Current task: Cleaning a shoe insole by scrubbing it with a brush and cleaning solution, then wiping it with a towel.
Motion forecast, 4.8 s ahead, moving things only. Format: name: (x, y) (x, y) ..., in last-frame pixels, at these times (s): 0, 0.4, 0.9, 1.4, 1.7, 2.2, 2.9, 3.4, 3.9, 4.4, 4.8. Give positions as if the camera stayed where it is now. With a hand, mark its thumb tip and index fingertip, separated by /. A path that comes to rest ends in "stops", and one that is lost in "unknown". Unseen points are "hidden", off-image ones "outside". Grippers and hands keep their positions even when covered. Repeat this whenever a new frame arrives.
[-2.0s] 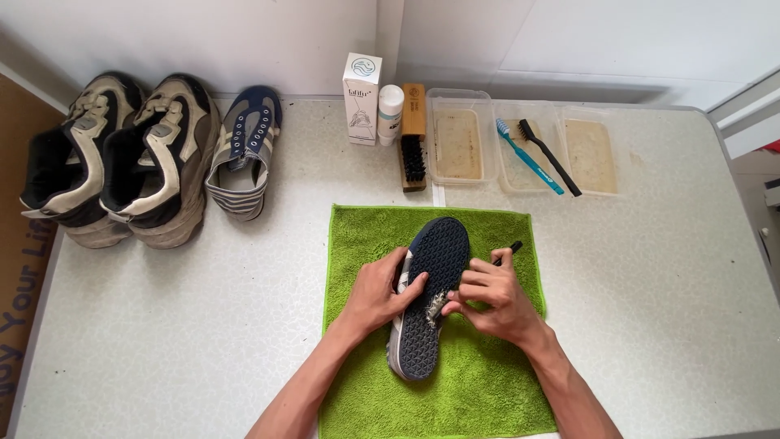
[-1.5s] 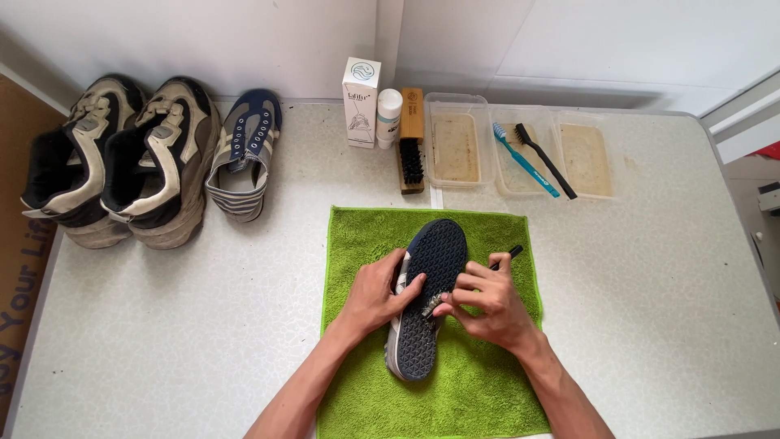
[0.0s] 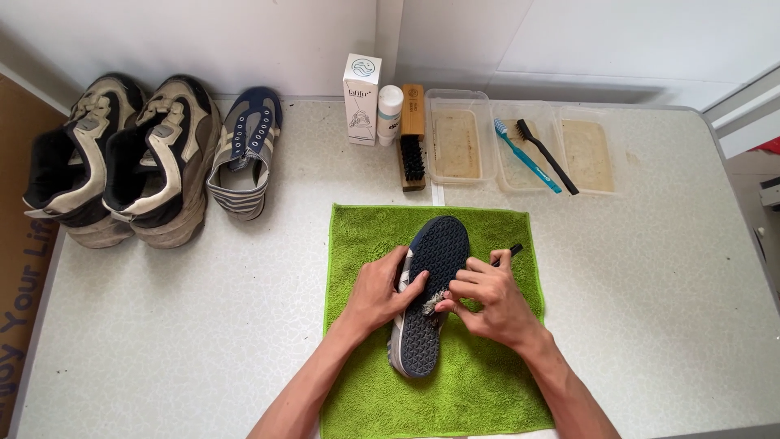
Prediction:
black toothbrush: (477, 276) (477, 279) (474, 281) (475, 279) (470, 281) (471, 280) (549, 261) (544, 268) (520, 295) (449, 313) (449, 305)
green towel: (435, 318) (435, 318) (435, 318) (435, 318) (435, 318) (435, 318) (435, 318) (435, 318) (431, 319) (408, 317) (405, 319)
right hand: (434, 301)/(458, 305) (431, 303)/(454, 309) (430, 302)/(455, 309) (430, 299)/(453, 307) (429, 304)/(453, 311) (428, 305)/(453, 309) (500, 262)/(528, 241) (517, 270)/(519, 259) (482, 298)/(485, 297) (430, 319)/(416, 304) (448, 303)/(434, 299)

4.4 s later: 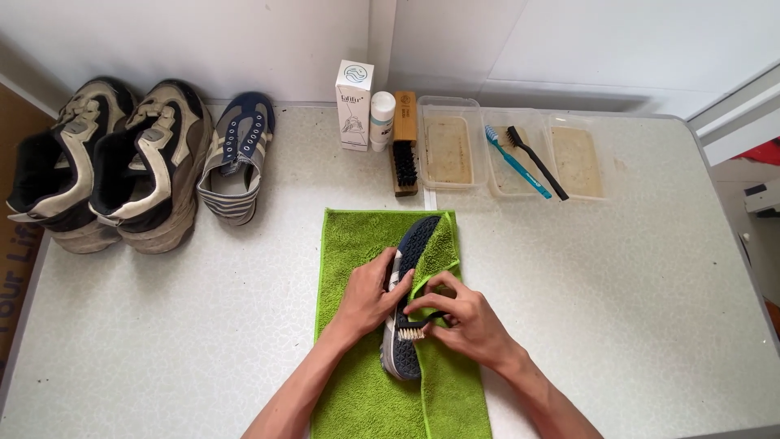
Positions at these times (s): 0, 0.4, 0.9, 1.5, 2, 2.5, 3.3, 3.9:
black toothbrush: (441, 317) (441, 309) (544, 281) (532, 362) (604, 169) (587, 172) (601, 170) (605, 168)
green towel: (400, 322) (397, 324) (409, 322) (425, 323) (430, 319) stops
right hand: (422, 324)/(408, 309) (440, 307)/(426, 303) (520, 295)/(520, 288) (518, 388)/(527, 384) (611, 181)/(604, 163) (587, 180)/(586, 171) (605, 177)/(596, 166) (607, 176)/(607, 159)

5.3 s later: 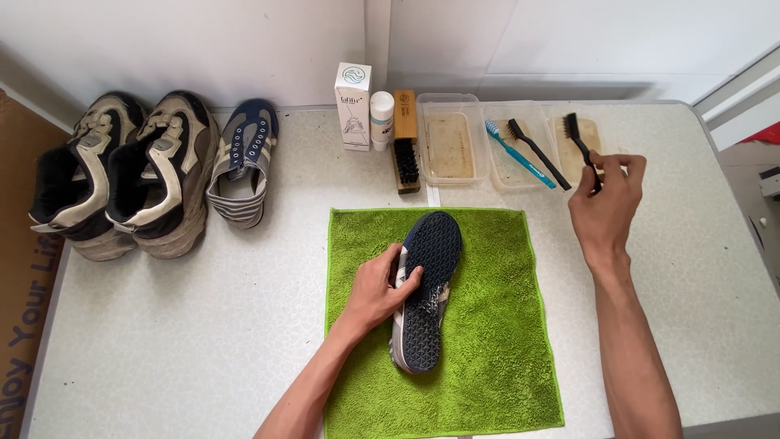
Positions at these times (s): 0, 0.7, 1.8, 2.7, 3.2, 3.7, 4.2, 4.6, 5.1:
black toothbrush: (590, 161) (484, 172) (478, 272) (498, 159) (505, 173) (478, 271) (483, 267) (476, 277) (476, 278)
right hand: (593, 168)/(591, 157) (485, 183)/(476, 173) (447, 290)/(461, 291) (487, 160)/(484, 156) (475, 169)/(476, 168) (452, 291)/(462, 294) (447, 280)/(467, 291) (443, 298)/(466, 304) (441, 297)/(463, 305)

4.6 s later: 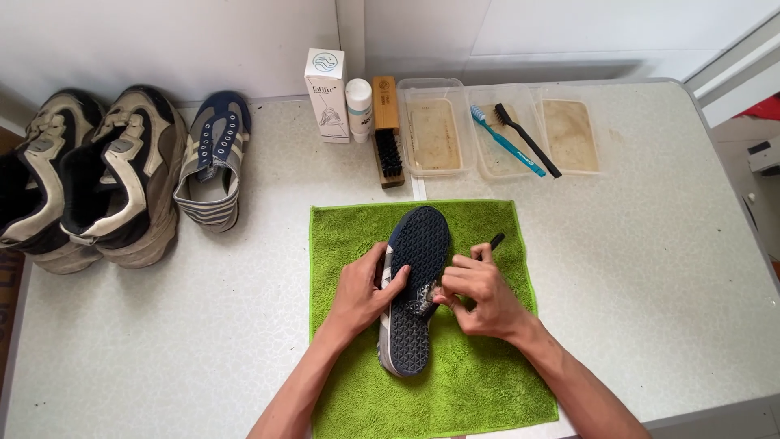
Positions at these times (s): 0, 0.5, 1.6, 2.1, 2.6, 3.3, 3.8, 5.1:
right hand: (431, 296)/(454, 302) (428, 295)/(452, 302) (422, 296)/(443, 306) (426, 294)/(448, 301) (435, 286)/(456, 295) (433, 283)/(451, 293) (433, 275)/(454, 287) (435, 283)/(457, 292)

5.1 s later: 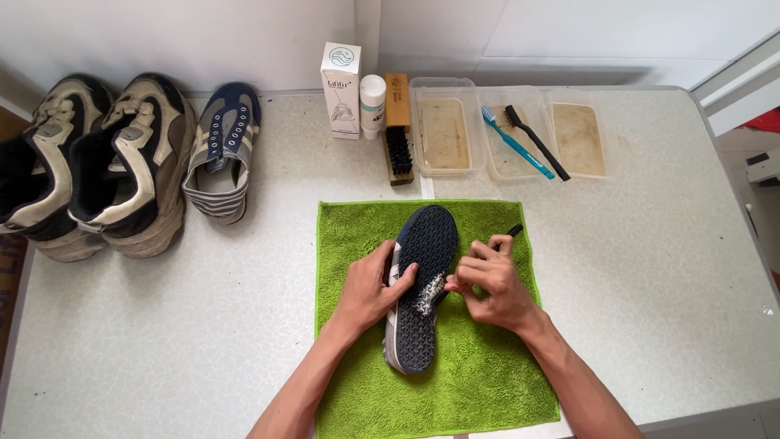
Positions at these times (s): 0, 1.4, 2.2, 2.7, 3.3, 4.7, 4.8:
right hand: (443, 281)/(464, 291) (437, 296)/(460, 307) (434, 280)/(456, 292) (431, 286)/(450, 299) stops

